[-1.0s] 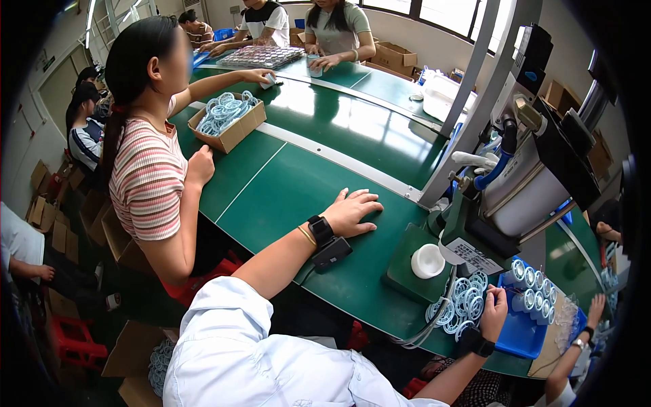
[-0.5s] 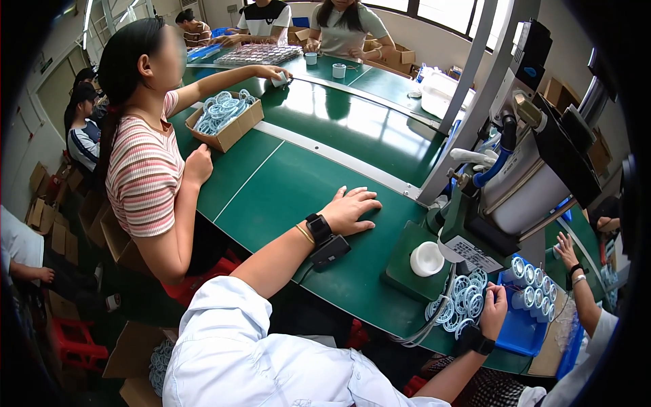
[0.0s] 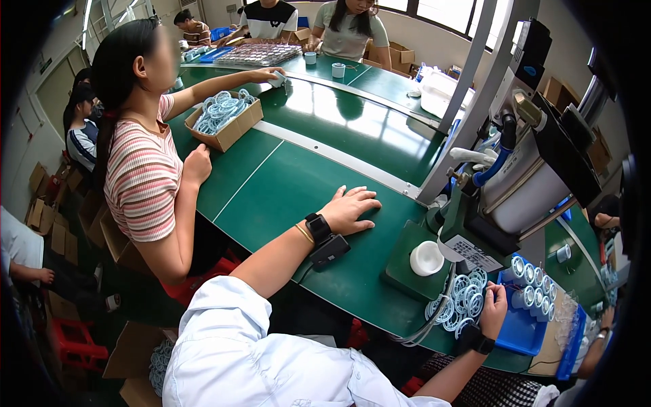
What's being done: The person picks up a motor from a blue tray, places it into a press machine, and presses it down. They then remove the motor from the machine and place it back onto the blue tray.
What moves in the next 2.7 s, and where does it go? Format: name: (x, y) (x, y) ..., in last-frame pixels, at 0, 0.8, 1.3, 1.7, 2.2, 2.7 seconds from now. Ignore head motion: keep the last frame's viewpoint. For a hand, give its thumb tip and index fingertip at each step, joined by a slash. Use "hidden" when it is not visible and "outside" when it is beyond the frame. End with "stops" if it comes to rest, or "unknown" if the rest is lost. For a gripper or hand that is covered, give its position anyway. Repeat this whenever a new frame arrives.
left hand: (370, 227)/(378, 206) (355, 218)/(367, 200) (356, 221)/(364, 201) (354, 217)/(368, 198) (362, 224)/(373, 203) (367, 228)/(376, 206)

